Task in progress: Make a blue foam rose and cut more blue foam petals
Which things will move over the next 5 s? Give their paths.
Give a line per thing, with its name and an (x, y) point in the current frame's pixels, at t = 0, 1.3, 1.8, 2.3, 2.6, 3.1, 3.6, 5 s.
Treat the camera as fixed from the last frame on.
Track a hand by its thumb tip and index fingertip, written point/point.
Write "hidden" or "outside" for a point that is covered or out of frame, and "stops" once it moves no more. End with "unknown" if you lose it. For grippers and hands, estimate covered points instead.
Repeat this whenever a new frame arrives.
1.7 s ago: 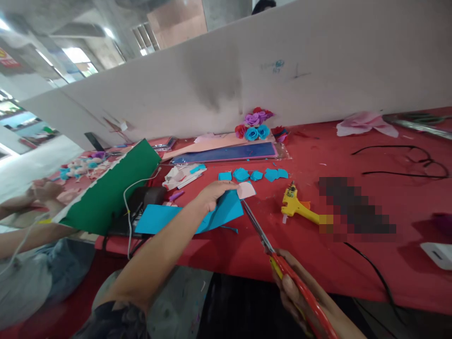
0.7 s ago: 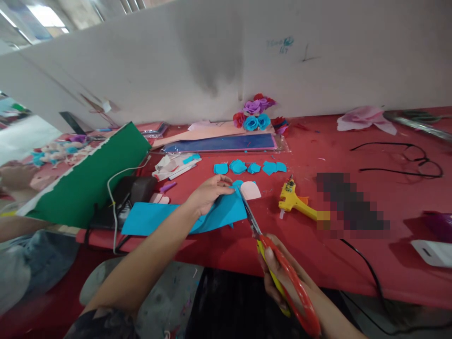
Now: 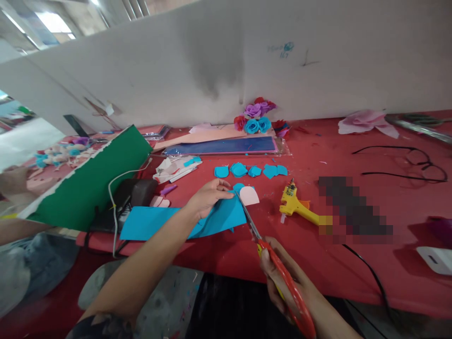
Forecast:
red and yellow handled scissors: (261, 243) (283, 264) (270, 238) (261, 221) stops
long blue foam sheet: (178, 220) (168, 195) stops
pink petal template: (249, 196) (249, 196) (251, 206) (222, 195) (239, 179) (247, 154) (248, 160) (241, 164)
small folded blue foam piece: hidden (245, 197) (245, 194) (219, 185) (233, 172) (235, 158) (232, 167) (245, 162)
left hand: (235, 195)/(231, 187) (216, 210)/(222, 206) (248, 207)/(246, 193) (225, 187)/(225, 184) (238, 174)/(233, 167) (244, 162)/(237, 158) (242, 163)/(240, 163) (239, 165)/(238, 157)
right hand: (260, 249)/(260, 238) (296, 295)/(280, 266) unknown

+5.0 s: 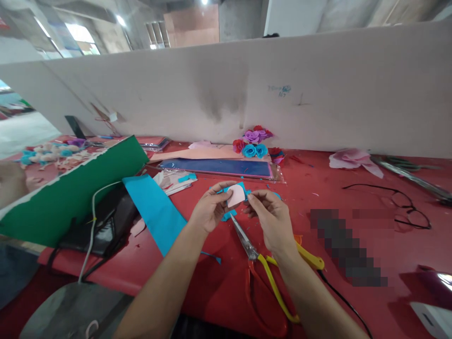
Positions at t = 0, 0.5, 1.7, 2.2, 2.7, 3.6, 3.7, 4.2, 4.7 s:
pink petal template: (236, 195) (238, 196) (190, 206) stops
small folded blue foam piece: (240, 190) (237, 191) (231, 196) (236, 199) (239, 197) (231, 194) (213, 187) (204, 184) (202, 184)
left hand: (234, 192)/(234, 184) (239, 193)/(238, 184) (232, 199)/(228, 177) (235, 193)/(236, 186) (228, 188)/(234, 182) (226, 192)/(223, 190) (212, 183)/(208, 182) (204, 182)/(199, 183) (201, 181)/(198, 182)
right hand: (249, 195)/(249, 196) (246, 199)/(248, 197) (243, 202)/(243, 195) (244, 197)/(245, 199) (249, 194)/(249, 197) (262, 203)/(257, 199) (278, 198)/(271, 196) (241, 188)/(234, 190) (243, 190)/(239, 192)

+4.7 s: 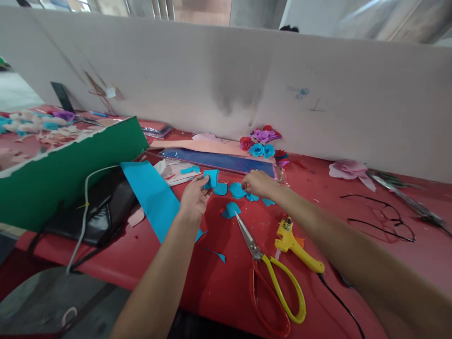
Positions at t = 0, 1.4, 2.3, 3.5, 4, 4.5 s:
red and yellow handled scissors: (256, 253) (256, 253) (256, 253) (256, 253) (271, 265) hidden
small folded blue foam piece: (210, 179) (226, 186) (226, 181) (223, 185) (228, 208) (250, 236)
left hand: (209, 175)/(206, 176) (225, 184)/(222, 180) (228, 184)/(226, 177) (227, 182)/(220, 184) (233, 205)/(222, 208) (254, 230)/(249, 231)
right hand: (248, 188)/(243, 190) (231, 182)/(233, 173) (232, 173)/(233, 170) (271, 295)/(259, 272) (276, 308)/(272, 260) unknown

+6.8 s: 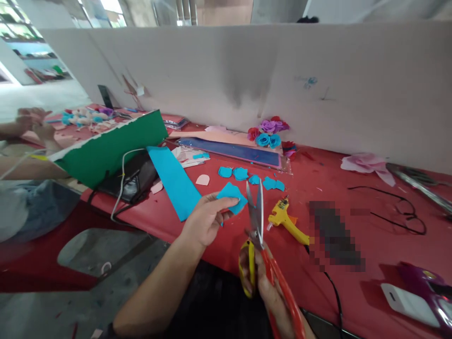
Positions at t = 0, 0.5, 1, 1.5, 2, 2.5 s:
small folded blue foam piece: (232, 200) (230, 202) (229, 203) (228, 203) (232, 206) (235, 210)
left hand: (240, 198)/(234, 199) (239, 203)/(234, 204) (237, 204)/(233, 204) (234, 204)/(235, 202) (242, 207)/(241, 206) (244, 210)/(243, 210)

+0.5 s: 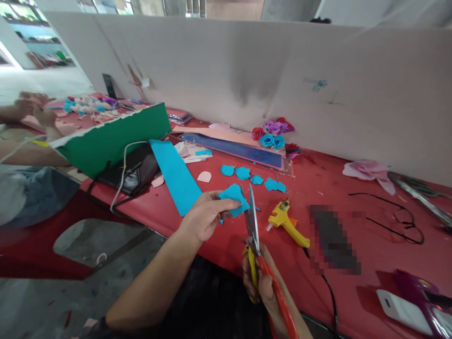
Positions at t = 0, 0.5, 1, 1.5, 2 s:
small folded blue foam piece: (234, 201) (232, 201) (232, 201) (235, 205) (238, 208)
left hand: (243, 202)/(238, 203) (240, 203)/(237, 203) (238, 203)/(238, 201) (245, 206)/(244, 206) (247, 209)/(246, 210)

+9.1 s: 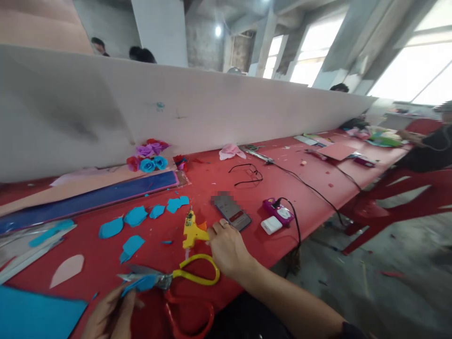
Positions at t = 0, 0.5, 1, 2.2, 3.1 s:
small folded blue foam piece: hidden hidden (142, 283) (145, 214) (145, 219)
yellow hot glue gun: (195, 232) (293, 178) (278, 192) stops
right hand: (207, 242)/(210, 238) (297, 185)/(300, 188) (288, 188)/(287, 186) (164, 217)/(160, 213) (152, 220)/(151, 224)

